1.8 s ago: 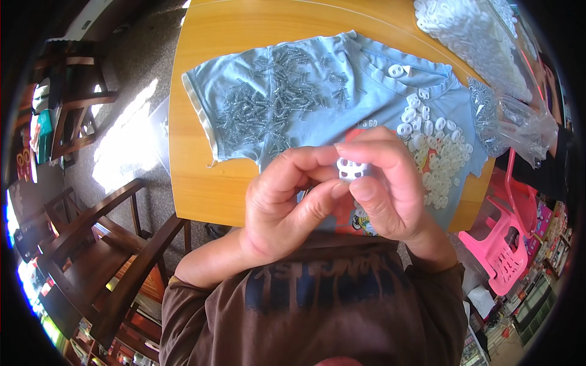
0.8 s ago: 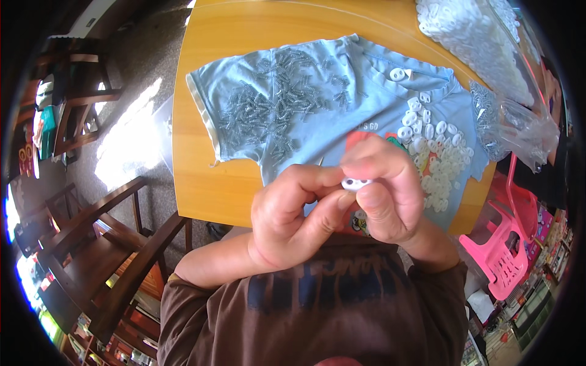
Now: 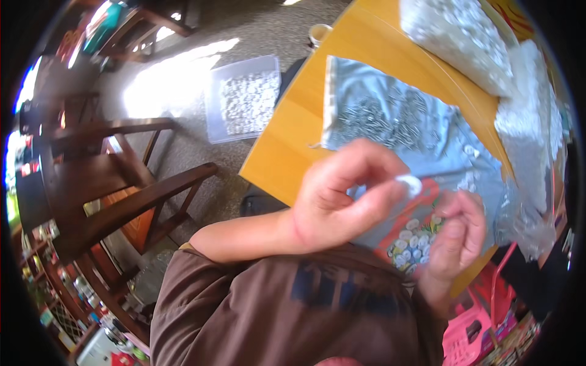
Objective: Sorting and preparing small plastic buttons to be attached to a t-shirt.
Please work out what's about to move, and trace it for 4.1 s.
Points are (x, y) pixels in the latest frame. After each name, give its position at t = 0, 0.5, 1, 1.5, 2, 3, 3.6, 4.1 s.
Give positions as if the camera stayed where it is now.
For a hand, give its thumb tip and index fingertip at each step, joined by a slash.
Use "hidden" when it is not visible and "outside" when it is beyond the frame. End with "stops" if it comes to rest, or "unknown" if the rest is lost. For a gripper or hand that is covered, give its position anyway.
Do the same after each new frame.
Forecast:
white plastic cord lock insert: hidden hidden hidden hidden hidden hidden (409, 207) (402, 196)
left hand: (388, 188)/(392, 171) (178, 101)/(167, 91) (451, 282)/(469, 239) (426, 235)/(443, 227) (446, 213)/(458, 209) (452, 206)/(462, 203) (395, 210)/(413, 201) (389, 198)/(403, 186)
right hand: (452, 224)/(459, 193) (502, 214)/(499, 189) (551, 211)/(551, 169) (539, 210)/(536, 182) (522, 202)/(517, 181) (512, 197)/(509, 182) (454, 169)/(459, 167) (445, 159)/(449, 160)

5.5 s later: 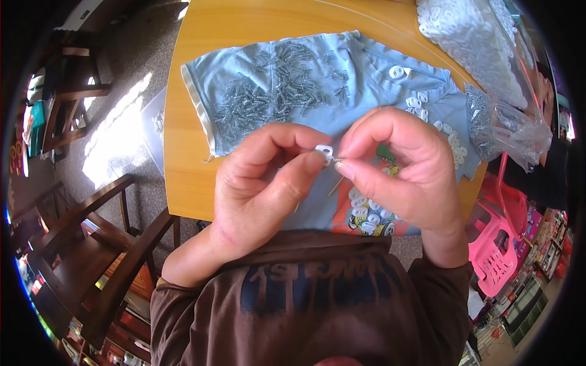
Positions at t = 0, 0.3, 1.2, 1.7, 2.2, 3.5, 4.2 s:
white plastic cord lock insert: (324, 154) (327, 155) (324, 155) (319, 152) (323, 155) (335, 150) (338, 160)
small metal spring: (337, 160) (339, 160) (334, 159) (334, 155) (336, 156) (346, 150) (349, 159)
left hand: (316, 162)/(321, 143) (318, 165)/(325, 145) (318, 165)/(322, 148) (314, 164)/(311, 144) (316, 167)/(316, 148) (321, 149)/(324, 131) (330, 158)/(333, 146)
right hand: (349, 169)/(351, 156) (350, 167)/(353, 156) (345, 162)/(351, 152) (341, 169)/(342, 149) (346, 166)/(344, 149) (356, 157)/(357, 147) (394, 184)/(392, 168)

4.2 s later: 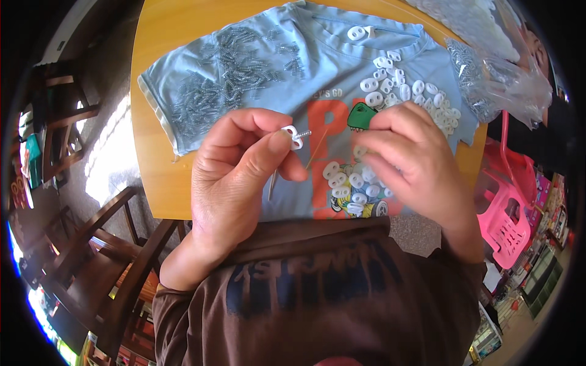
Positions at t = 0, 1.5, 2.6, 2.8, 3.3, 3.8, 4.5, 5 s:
white plastic cord lock insert: (291, 137) (305, 308) (324, 300) (326, 304) (332, 300) (329, 306) (339, 310) (338, 312)
small metal spring: (304, 135) (314, 309) hidden hidden hidden hidden hidden hidden
white oval cord lock shell: hidden (326, 310) (333, 303) (335, 303) (337, 307) (339, 311) (346, 309) (347, 311)
left hand: (279, 137)/(284, 124) (292, 310)/(294, 300) (312, 297)/(316, 296) (314, 307)/(319, 294) (322, 304)/(327, 286) (319, 307)/(322, 297) (326, 314)/(341, 293) (324, 314)/(337, 298)
right hand: (375, 157)/(366, 139) (334, 313)/(325, 306) (336, 298)/(335, 304) (341, 300)/(337, 301) unknown

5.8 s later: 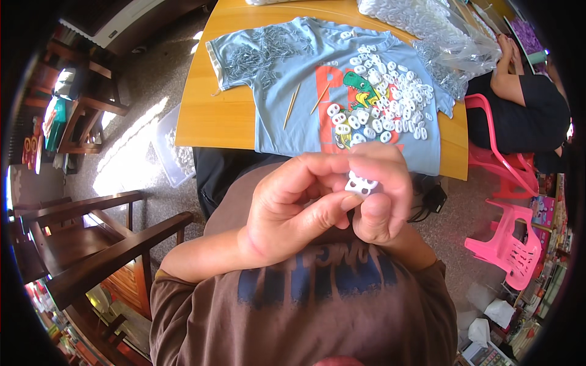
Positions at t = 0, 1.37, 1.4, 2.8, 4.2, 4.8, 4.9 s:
white oval cord lock shell: (362, 183) (337, 165) (330, 163) hidden hidden hidden hidden
left hand: (348, 204)/(352, 164) (321, 176)/(320, 161) (315, 169)/(314, 157) (160, 152)/(157, 148) (368, 93)/(377, 89) (370, 84)/(378, 76) (365, 91)/(377, 79)
right hand: (368, 201)/(356, 160) (344, 178)/(333, 146) (342, 177)/(334, 140) (315, 166)/(312, 157) (399, 61)/(401, 60) (394, 73)/(389, 69) (389, 80)/(381, 81)

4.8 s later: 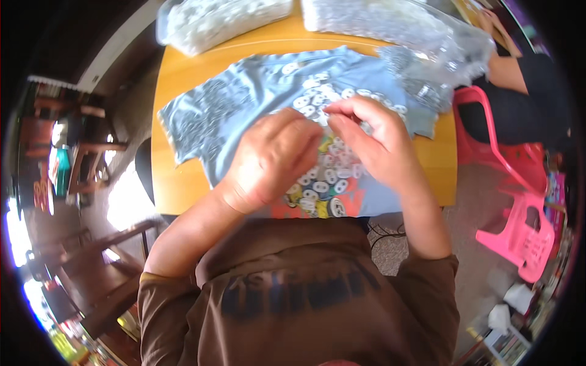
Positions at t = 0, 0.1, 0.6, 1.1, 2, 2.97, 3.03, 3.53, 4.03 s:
white plastic cord lock insert: hidden hidden (289, 136) (296, 104) (300, 109) (301, 107) (301, 108) (301, 109) hidden
left hand: (310, 139)/(315, 131) (305, 151)/(311, 140) (272, 157)/(274, 138) (244, 118)/(249, 100) (232, 118)/(232, 108) (236, 109)/(241, 98) (232, 108)/(237, 96) (225, 118)/(229, 107) (232, 110)/(235, 101)
right hand: (336, 121)/(333, 114) (328, 135)/(323, 133) (297, 133)/(293, 139) (305, 99)/(297, 102) (309, 104)/(302, 108) stops

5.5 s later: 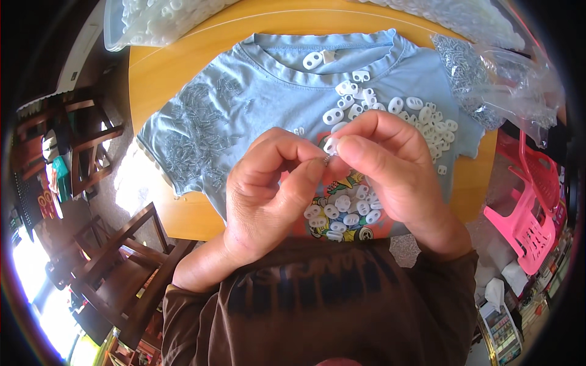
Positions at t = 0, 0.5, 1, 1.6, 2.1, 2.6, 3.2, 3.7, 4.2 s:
white plastic cord lock insert: (331, 146) (329, 148) (328, 150) (323, 157) (320, 155) (318, 150) (310, 158) (270, 168) (259, 183)
small metal spring: (327, 159) (328, 157) hidden hidden hidden (320, 163) (320, 147) hidden hidden
left hand: (316, 169)/(318, 164) (320, 168)/(321, 166) (324, 170)/(324, 166) (316, 168)/(322, 152) (313, 167)/(315, 146) (306, 153)/(308, 145) (306, 171)/(308, 145) (269, 181)/(261, 158) (256, 191)/(252, 170)
right hand: (353, 143)/(335, 144) (347, 150)/(334, 148) (344, 153)/(337, 153) (337, 156)/(327, 159) (336, 156)/(331, 157) (329, 167)/(329, 164) (326, 163)/(321, 159) (345, 147)/(341, 139) (353, 139)/(350, 120)

